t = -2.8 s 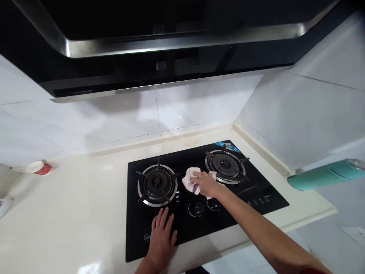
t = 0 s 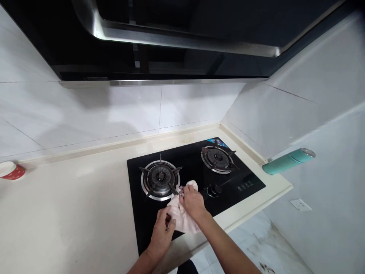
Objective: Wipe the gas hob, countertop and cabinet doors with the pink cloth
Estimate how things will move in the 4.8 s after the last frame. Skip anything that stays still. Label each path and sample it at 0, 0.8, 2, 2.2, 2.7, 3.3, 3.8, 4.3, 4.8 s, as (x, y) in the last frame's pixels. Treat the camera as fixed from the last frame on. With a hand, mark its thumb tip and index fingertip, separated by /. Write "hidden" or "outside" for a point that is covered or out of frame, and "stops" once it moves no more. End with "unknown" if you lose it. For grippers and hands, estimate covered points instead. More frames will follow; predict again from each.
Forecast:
pink cloth: (182, 211) (186, 231) (243, 210) (251, 207) (221, 183) (205, 180) (191, 173) (187, 203) (236, 199)
left hand: (172, 221)/(173, 208) (169, 231)/(172, 217) (166, 222)/(169, 216) (164, 216)/(168, 212) stops
right hand: (182, 196)/(183, 191) (195, 214)/(195, 206) unknown

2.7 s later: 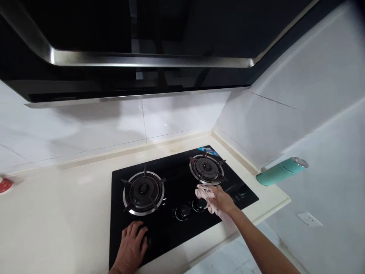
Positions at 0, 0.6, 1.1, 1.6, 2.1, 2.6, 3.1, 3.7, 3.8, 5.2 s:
pink cloth: (209, 197) (191, 194) (177, 186) (169, 221) (219, 217) (219, 242) (185, 197) (191, 210) (196, 217) (234, 176)
right hand: (211, 198)/(206, 187) (192, 197)/(185, 187) (175, 188)/(171, 178) (168, 257)/(161, 238) (217, 217)/(216, 213) (219, 237)/(215, 228) (190, 200)/(187, 184) (199, 221)/(196, 218) (203, 231)/(199, 228) (230, 177)/(227, 172)

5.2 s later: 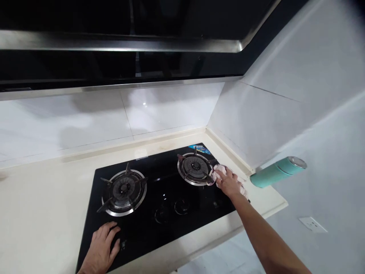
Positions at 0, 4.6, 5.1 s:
pink cloth: (224, 177) (156, 269) (251, 215)
right hand: (218, 178)/(216, 172) outside (245, 216)/(253, 213)

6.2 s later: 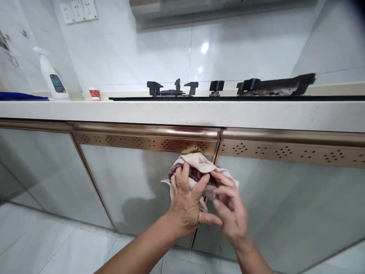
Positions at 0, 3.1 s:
pink cloth: (200, 174) (212, 160)
left hand: (222, 221)/(206, 176) (222, 168)/(219, 151)

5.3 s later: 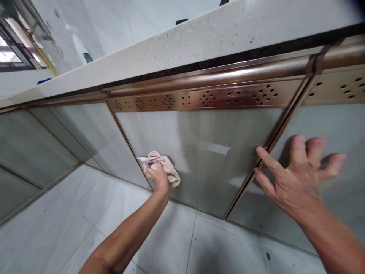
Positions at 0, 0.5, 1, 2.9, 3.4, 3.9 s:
pink cloth: (160, 166) (207, 159) hidden hidden hidden hidden
left hand: (156, 162)/(152, 163) (217, 172)/(207, 158) unknown
right hand: (263, 169)/(261, 150) (280, 165)/(291, 146) (282, 164)/(289, 141) (281, 165)/(292, 141) (279, 165)/(292, 142) (278, 166)/(288, 142)

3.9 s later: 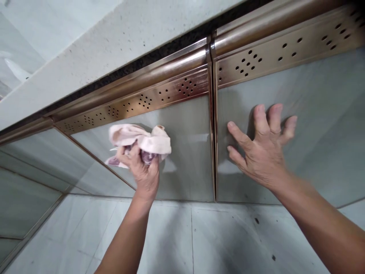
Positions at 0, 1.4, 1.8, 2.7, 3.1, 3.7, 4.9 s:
pink cloth: hidden (233, 136) (240, 134) (233, 161) outside (266, 157) hidden
right hand: (230, 147)/(226, 125) (210, 158)/(208, 145) (228, 147)/(234, 133) (222, 170)/(220, 167) outside (247, 169)/(243, 160) unknown

